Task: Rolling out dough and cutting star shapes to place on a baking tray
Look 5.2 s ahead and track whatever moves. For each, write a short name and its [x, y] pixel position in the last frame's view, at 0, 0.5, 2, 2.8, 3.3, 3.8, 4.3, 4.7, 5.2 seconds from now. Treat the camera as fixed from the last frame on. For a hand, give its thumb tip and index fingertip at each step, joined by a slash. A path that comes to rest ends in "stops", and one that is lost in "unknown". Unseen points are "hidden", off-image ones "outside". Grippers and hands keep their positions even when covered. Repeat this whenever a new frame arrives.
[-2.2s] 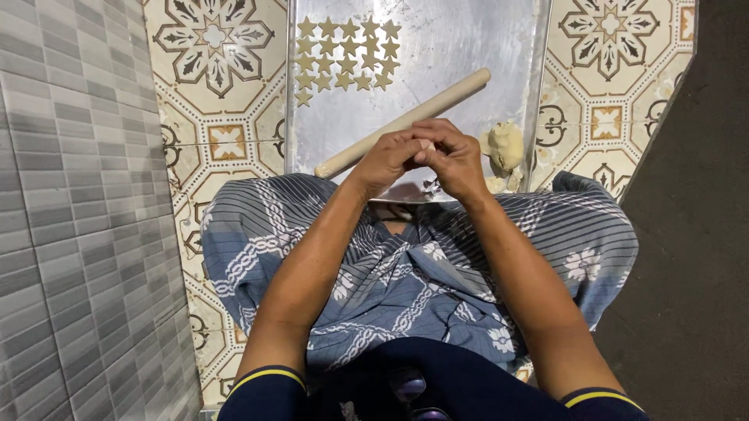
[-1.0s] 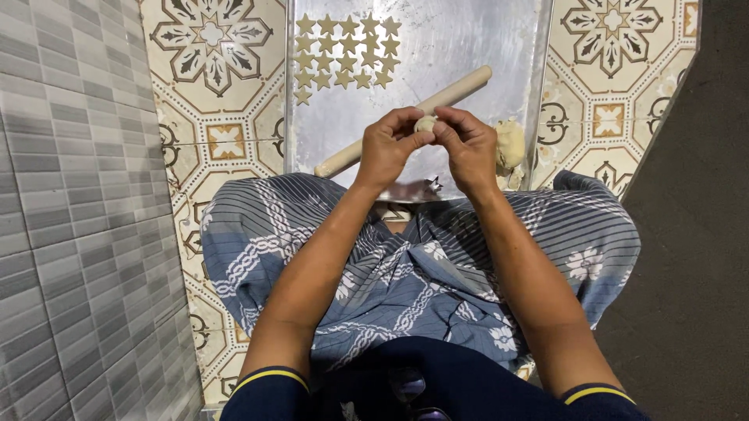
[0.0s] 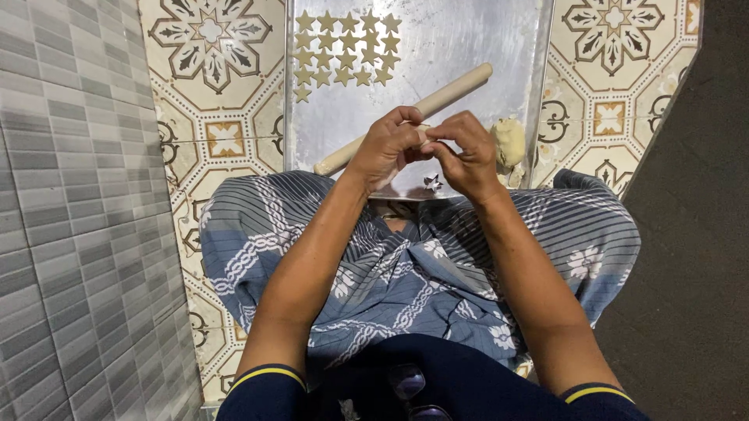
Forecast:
left hand: [426, 136]/[422, 117] [426, 140]/[418, 120] [431, 130]/[428, 123] [429, 131]/[430, 119] [434, 129]/[436, 113] [431, 127]/[425, 109] [432, 131]/[430, 119] [434, 130]/[437, 118] [431, 122]/[439, 112]
right hand: [424, 143]/[427, 133] [425, 145]/[427, 134] [433, 128]/[430, 128] [434, 129]/[433, 116] [447, 124]/[446, 115] [429, 133]/[445, 115] [442, 128]/[441, 128] [443, 127]/[445, 128] [432, 129]/[434, 126]

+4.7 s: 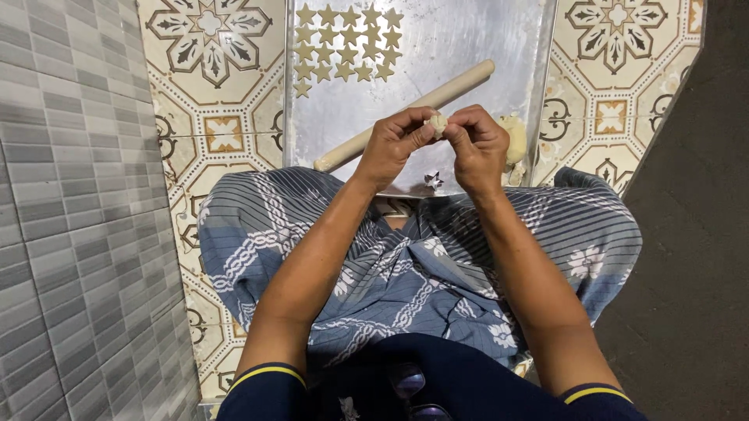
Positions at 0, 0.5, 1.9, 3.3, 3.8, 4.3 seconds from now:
small piece of dough: [438, 124] [428, 119] [418, 151] [399, 137] stops
wooden rolling pin: [404, 116] [404, 116] [404, 116] [396, 126] [390, 140] [394, 140]
left hand: [435, 125]/[439, 113] [432, 118]/[441, 108] [411, 160]/[420, 142] [370, 141]/[372, 120] [367, 151]/[370, 131] [371, 153]/[374, 132]
right hand: [445, 123]/[446, 124] [434, 124]/[436, 122] [422, 177]/[427, 172] [428, 112]/[431, 111] [421, 118]/[433, 127] [425, 118]/[434, 129]

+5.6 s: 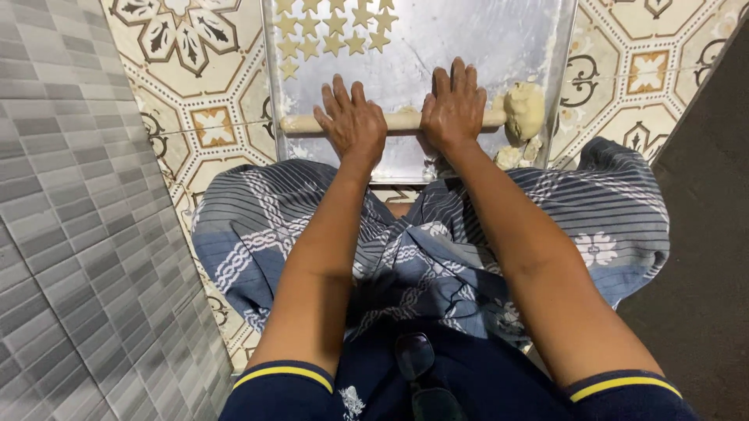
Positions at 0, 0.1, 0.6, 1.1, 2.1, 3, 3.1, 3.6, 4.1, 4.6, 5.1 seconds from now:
wooden rolling pin: [394, 122] [394, 122] [396, 113] [396, 101] [393, 107] [393, 115] [394, 114] [391, 117] [396, 116] [393, 106] [395, 91]
left hand: [370, 106]/[356, 89] [369, 105]/[354, 84] [369, 92]/[352, 68] [371, 74]/[351, 50] [371, 87]/[357, 64] [410, 104]/[356, 74] [411, 100]/[356, 72] [405, 103]/[399, 86] [409, 129]/[413, 85] [410, 122]/[408, 63] [414, 128]/[400, 66]
right hand: [430, 97]/[440, 71] [430, 99]/[440, 69] [427, 85]/[443, 49] [425, 65]/[443, 29] [434, 77]/[441, 44] [434, 94]/[443, 63] [434, 94]/[443, 63] [432, 96]/[438, 63] [427, 93]/[436, 62] [428, 80]/[436, 41] [431, 33]/[441, 5]

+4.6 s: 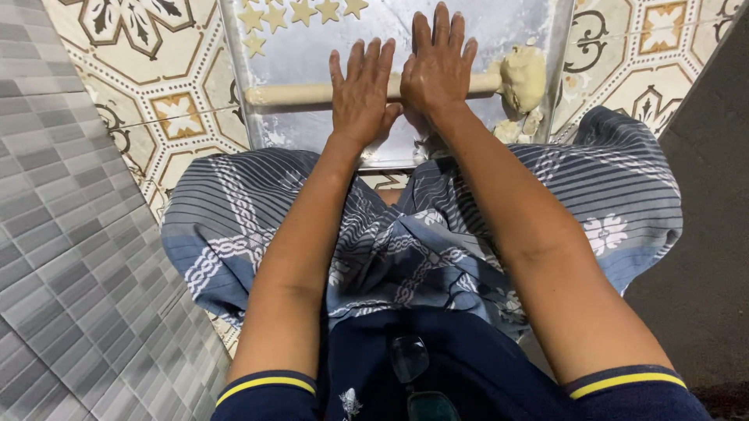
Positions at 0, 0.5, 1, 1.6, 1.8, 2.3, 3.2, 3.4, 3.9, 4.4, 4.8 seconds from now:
small piece of dough: [394, 80] [394, 80] [394, 80] [394, 93] [391, 101] [395, 75] stops
wooden rolling pin: [377, 90] [379, 74] [386, 86] [395, 124] [396, 129] [395, 126] [383, 101] [381, 97] [382, 87] [379, 69] [380, 50]
left hand: [396, 107]/[389, 42] [401, 113]/[382, 46] [389, 112]/[380, 75] [383, 114]/[376, 98] [379, 107]/[371, 89] [385, 148]/[373, 121] [386, 115]/[375, 88] [364, 76]/[363, 72] [352, 63]/[348, 40] [350, 35]/[339, 1] [347, 6]/outside
right hand: [413, 60]/[420, 16] [414, 7]/outside [436, 46]/[441, 12] [390, 100]/[406, 75] [401, 90]/[397, 79] [419, 123]/[415, 117] [409, 80]/[414, 62] [409, 70]/[416, 41] [406, 52]/[418, 12] [401, 25]/outside outside

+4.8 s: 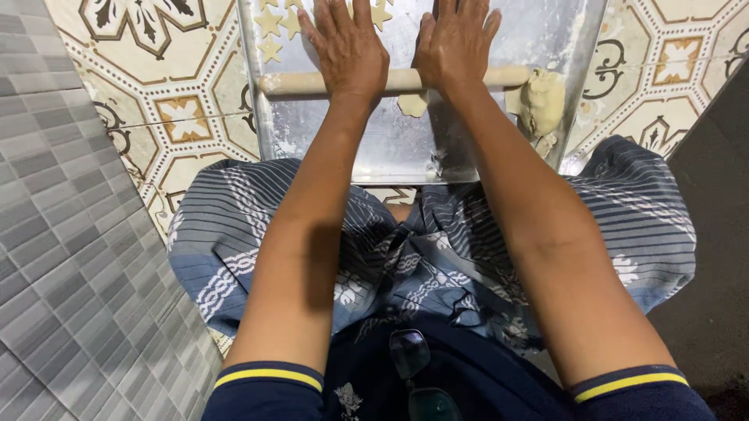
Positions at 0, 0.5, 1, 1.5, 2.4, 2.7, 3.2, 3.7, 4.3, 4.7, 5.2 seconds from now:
wooden rolling pin: [396, 80] [399, 90] [400, 111] [418, 130] [416, 146] [416, 146] [414, 145] [402, 133] [405, 134] [405, 119] [407, 101]
left hand: [363, 31]/outside [367, 58]/[360, 20] [376, 96]/[362, 70] [393, 146]/[363, 102] [383, 114]/[364, 88] [403, 113]/[390, 84] [410, 126]/[405, 100] [382, 124]/[363, 105] [372, 108]/[350, 83] [367, 87]/[346, 57] [364, 53]/[341, 18]
right hand: [429, 17]/outside [439, 39]/outside [437, 81]/[454, 40] [429, 117]/[448, 88] [421, 103]/[422, 93] [430, 120]/[432, 114] [421, 154]/[423, 130] [425, 142]/[426, 121] [436, 110]/[440, 86] [436, 91]/[445, 53] [439, 61]/[448, 21]

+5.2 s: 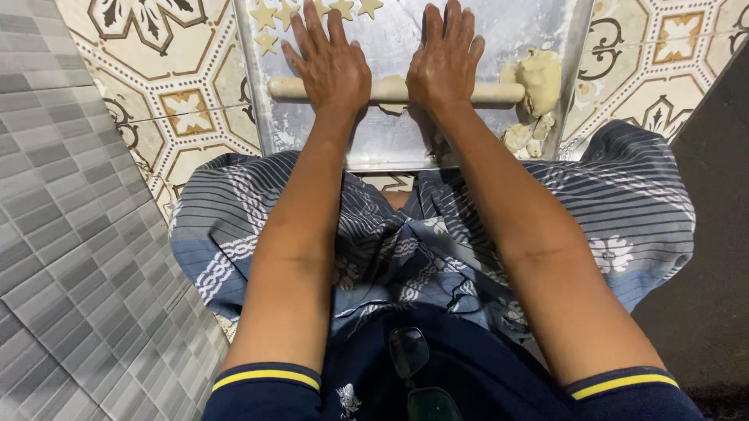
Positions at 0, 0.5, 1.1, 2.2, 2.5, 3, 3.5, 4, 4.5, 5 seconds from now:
small piece of dough: [392, 105] [392, 105] [392, 105] [392, 105] [392, 105] [401, 93] [404, 99] [402, 87] stops
wooden rolling pin: [396, 90] [392, 78] [394, 99] [406, 134] stops
metal star cookie cutter: [433, 157] [433, 157] [433, 157] hidden hidden hidden hidden [433, 144] [425, 115] [401, 91]
left hand: [354, 46]/[332, 12] [346, 6]/outside [348, 62]/[334, 31] [361, 122]/[333, 97] [371, 134]/[354, 101] [383, 133]/[374, 113] [397, 116]/[390, 86] [389, 116]/[410, 82] [380, 94]/[378, 76] [387, 106]/[383, 93]
right hand: [424, 51]/[431, 12] [427, 19]/outside [432, 53]/[434, 16] [423, 112]/[439, 80] [402, 118]/[418, 88] [416, 98]/[423, 77] [431, 123]/[440, 111] [429, 159]/[454, 151] [419, 127]/[436, 106] [405, 109]/[418, 89]

